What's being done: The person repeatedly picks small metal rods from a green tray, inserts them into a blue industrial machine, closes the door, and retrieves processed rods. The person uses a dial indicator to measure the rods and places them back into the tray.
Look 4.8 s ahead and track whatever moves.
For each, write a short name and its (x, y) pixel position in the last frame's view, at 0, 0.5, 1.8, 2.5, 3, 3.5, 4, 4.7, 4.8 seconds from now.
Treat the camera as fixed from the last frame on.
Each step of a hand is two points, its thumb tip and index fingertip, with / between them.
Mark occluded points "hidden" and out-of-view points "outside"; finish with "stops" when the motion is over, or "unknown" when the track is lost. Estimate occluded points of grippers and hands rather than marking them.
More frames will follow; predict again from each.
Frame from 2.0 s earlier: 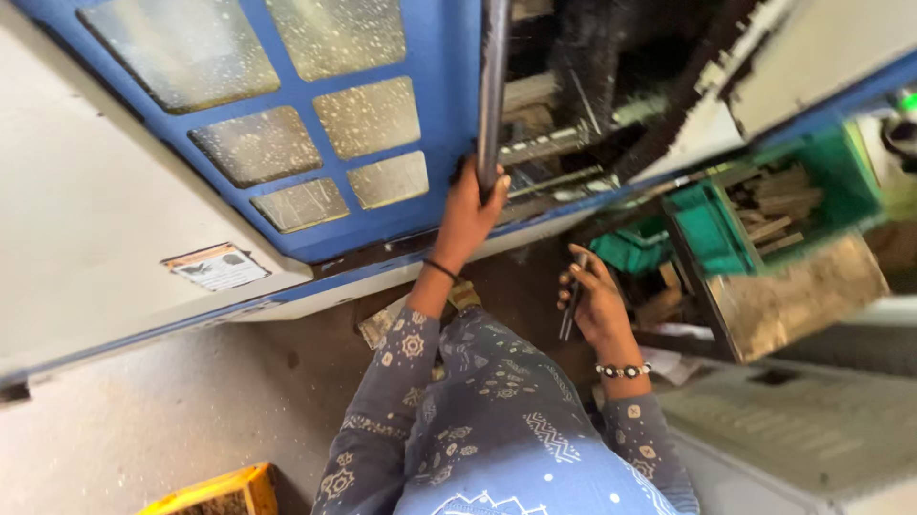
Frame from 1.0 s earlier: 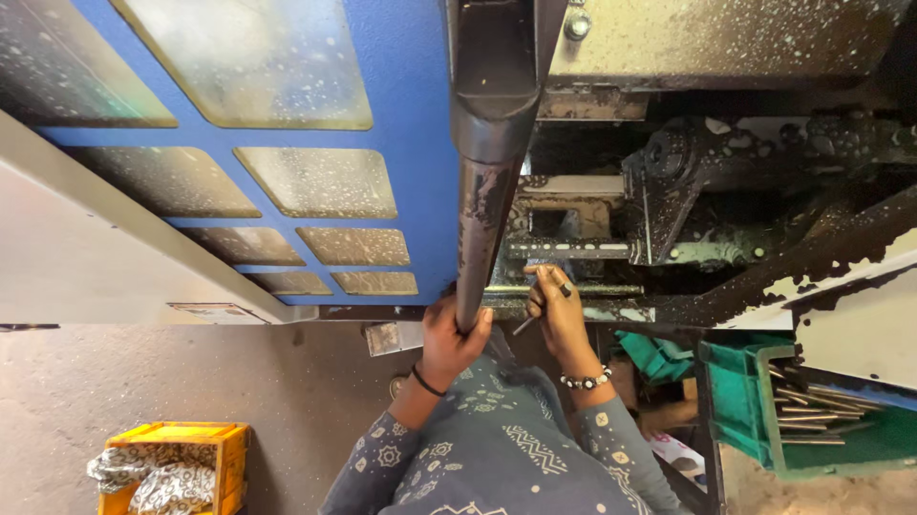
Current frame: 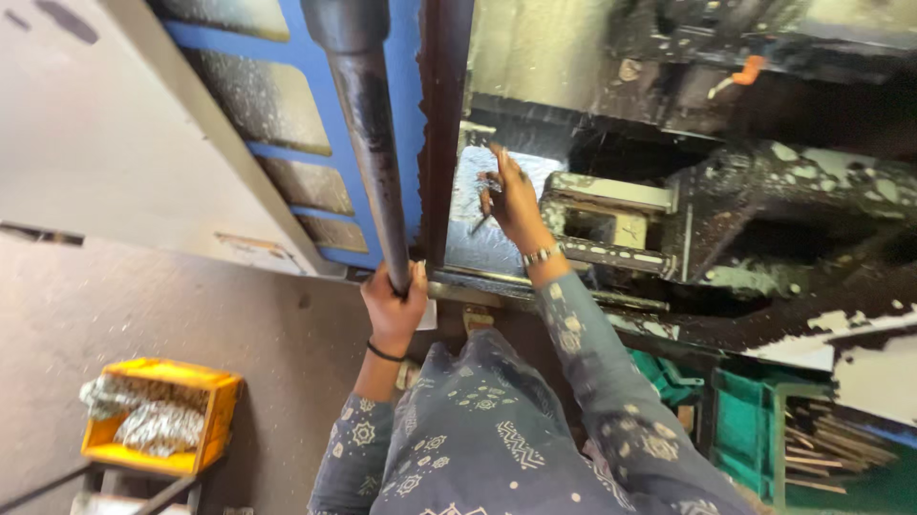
blue sliding machine door with dark handle: (308, 136) (293, 154) (289, 167) (299, 142) (334, 177) (336, 194) (371, 168) (499, 159) (499, 159)
dull metal rod: (486, 215) (510, 158) (466, 126) (466, 124) (466, 124) (466, 124) (466, 124) hidden hidden
metal rod with a turned end: (479, 129) (513, 141) (483, 157) (672, 336) outside outside outside outside outside
left hand: (419, 266)/(411, 269) (393, 262)/(390, 270) (391, 274)/(387, 277) (387, 255)/(384, 268) (371, 231)/(350, 218) (367, 238)/(351, 223) (445, 262)/(416, 246) (662, 457)/(634, 399) (624, 508)/(596, 450)
right hand: (508, 157)/(492, 151) (566, 141)/(535, 140) (443, 166)/(494, 134) (574, 251)/(570, 248) (853, 511)/(852, 484) outside outside/(827, 513) (697, 514)/(698, 467) outside/(649, 474)

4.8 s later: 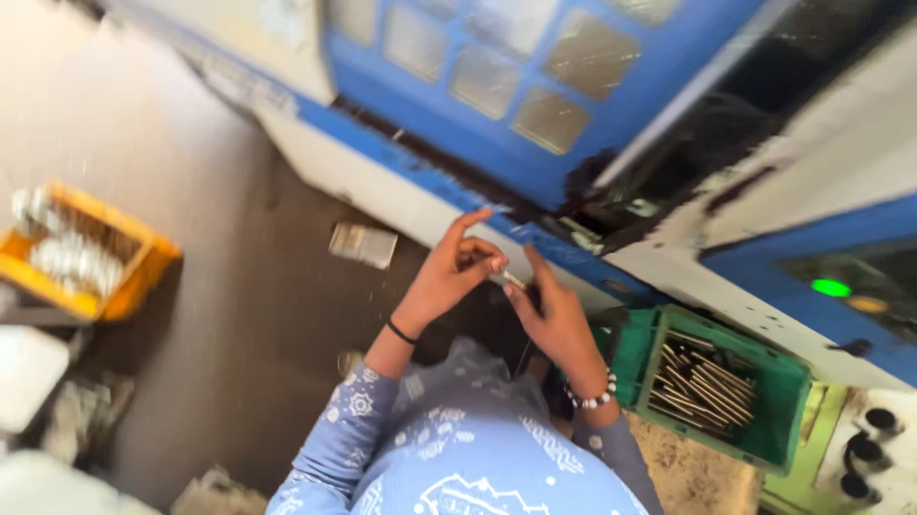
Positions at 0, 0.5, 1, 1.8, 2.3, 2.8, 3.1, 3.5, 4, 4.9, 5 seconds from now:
metal rod with a turned end: (516, 283) (287, 280) outside outside outside outside outside hidden hidden outside outside
shiny machined metal rod: hidden (274, 275) outside outside outside outside outside outside outside outside outside
left hand: (498, 262)/(490, 209) (105, 332)/(127, 341) outside outside outside outside outside outside outside outside outside
right hand: (510, 288)/(527, 246) (264, 284)/(252, 263) outside outside outside outside outside outside outside outside outside

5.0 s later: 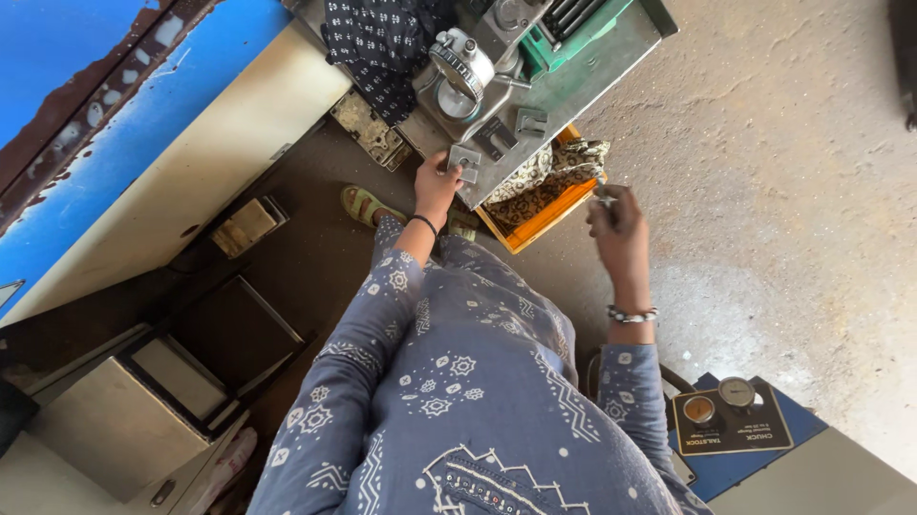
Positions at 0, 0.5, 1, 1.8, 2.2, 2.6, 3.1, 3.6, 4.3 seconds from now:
metal rod with a turned end: (606, 205) (558, 200) (322, 238) (236, 230) (224, 238) (216, 244) (223, 241) (226, 251) (419, 212)
shiny machined metal rod: (602, 197) (558, 182) (488, 104) (488, 100) (494, 92) (499, 85) (499, 84) (586, 222) (496, 152)
left hand: (461, 165)/(456, 153) (491, 190)/(484, 172) (334, 206)/(335, 221) (230, 196)/(240, 207) (216, 205)/(228, 213) (210, 211)/(220, 217) (217, 208)/(226, 214) (230, 215)/(238, 229) (450, 197)/(448, 203)
right hand: (592, 207)/(596, 198) (551, 208)/(558, 186) (465, 120)/(511, 83) (459, 110)/(470, 102) (466, 98)/(473, 92) (471, 96)/(478, 88) (471, 94)/(481, 89) (564, 201)/(563, 198) (495, 173)/(507, 150)

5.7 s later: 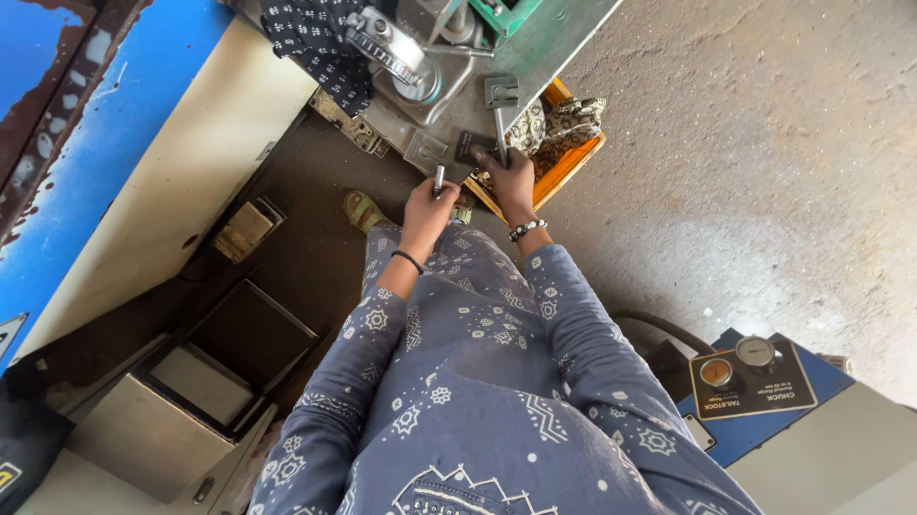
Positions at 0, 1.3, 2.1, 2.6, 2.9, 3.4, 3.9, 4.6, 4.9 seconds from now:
metal rod with a turned end: (437, 189) (453, 208) (438, 181) (446, 185) (450, 184) (458, 173) (459, 175) stops
shiny machined metal rod: (502, 139) (488, 186) (505, 123) (541, 120) (532, 121) (510, 160) (492, 169) (499, 182) (492, 171)
black U-shaped snap gauge: (474, 149) (489, 173) (463, 118) stops
small grey slotted snap gauge: (502, 92) (502, 92) (502, 111) (506, 124) (504, 130) (484, 161) (480, 176) (490, 177) (479, 174)
left hand: (453, 190)/(455, 193) (468, 178)/(473, 178) (447, 162)/(445, 153) (452, 164)/(451, 157) (461, 159)/(461, 156) (476, 145)/(477, 156) (474, 152)/(476, 163) stops
right hand: (477, 154)/(490, 160) (478, 196)/(482, 193) (497, 135)/(508, 112) (504, 129)/(528, 130) (508, 131)/(513, 137) (515, 172)/(500, 172) (498, 186)/(497, 178) (500, 182)/(501, 179) (497, 173)/(489, 176)

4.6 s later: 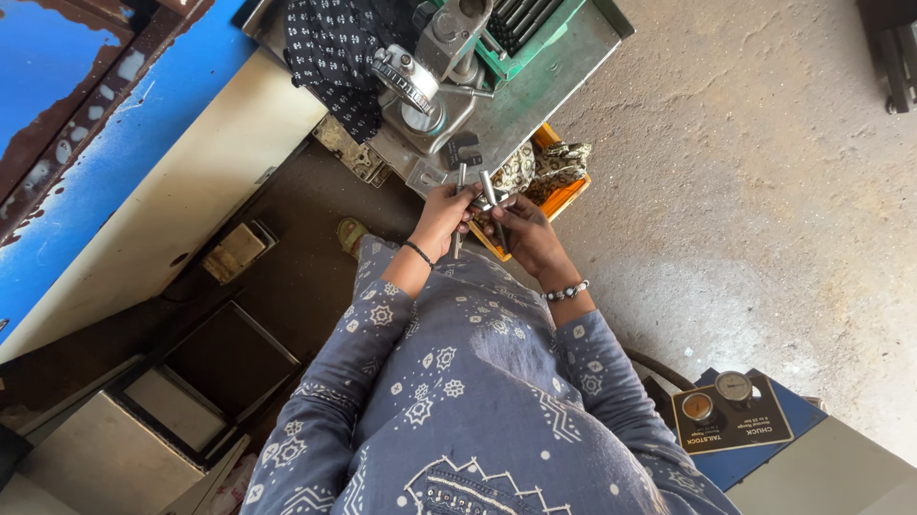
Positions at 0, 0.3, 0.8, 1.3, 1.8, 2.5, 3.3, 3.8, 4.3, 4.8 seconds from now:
blue sliding machine door with silver handle: (43, 64) (43, 64) (43, 64) (43, 64) (43, 64) (43, 64) (43, 64) (43, 64) (43, 64) outside
metal rod with a turned end: (458, 209) (455, 207) (458, 178) (411, 195) (446, 199) (387, 210) (377, 213) (304, 226) (193, 200) (177, 155)
shiny machined metal rod: (494, 209) (488, 198) (511, 171) (524, 127) outside outside hidden hidden hidden hidden
small grey slotted snap gauge: (486, 205) (475, 202) (486, 171) (499, 125) stops
left hand: (477, 185)/(478, 196) (475, 182)/(475, 196) (474, 176)/(470, 173) (420, 198)/(407, 178) (452, 207)/(417, 178) (399, 210)/(378, 196) (389, 210)/(384, 203) (282, 197)/(300, 186) (107, 183)/(176, 149) outside
right hand: (496, 209)/(497, 207) (493, 200)/(486, 203) (498, 182)/(500, 190) (511, 135)/(514, 134) outside outside outside outside (236, 225)/(243, 228) (215, 190)/(209, 159)

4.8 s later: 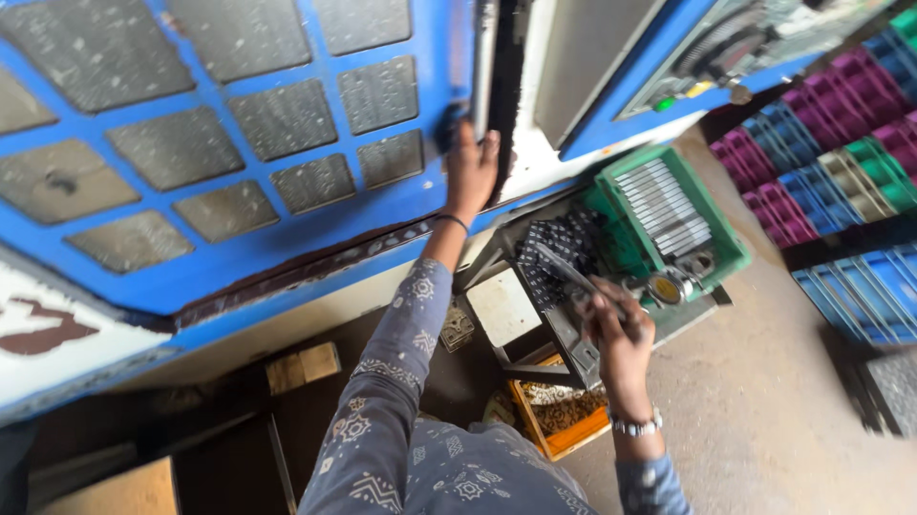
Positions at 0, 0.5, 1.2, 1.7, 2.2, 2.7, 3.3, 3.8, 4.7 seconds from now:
blue sliding machine door with silver handle: (244, 129) (211, 125) (193, 125) (197, 131) (190, 126) (197, 138) (234, 128) (260, 136) (264, 134)
metal rod with a turned end: (576, 276) (391, 169) (331, 209) (338, 247) (339, 258) (347, 253) (370, 239) (404, 222) (405, 231)
left hand: (495, 131)/(478, 119) (484, 146)/(468, 134) (455, 156)/(442, 144) (431, 168)/(416, 154) (423, 160)/(407, 151) (423, 159)/(400, 148) (453, 155)/(434, 141) (487, 142)/(471, 129) (504, 145)/(471, 130)
right hand: (598, 300)/(593, 284) (392, 173)/(386, 167) (324, 211)/(322, 210) (338, 262)/(332, 253) (343, 271)/(347, 260) (349, 261)/(350, 253) (371, 248)/(373, 241) (396, 221)/(394, 216) (405, 242)/(405, 234)

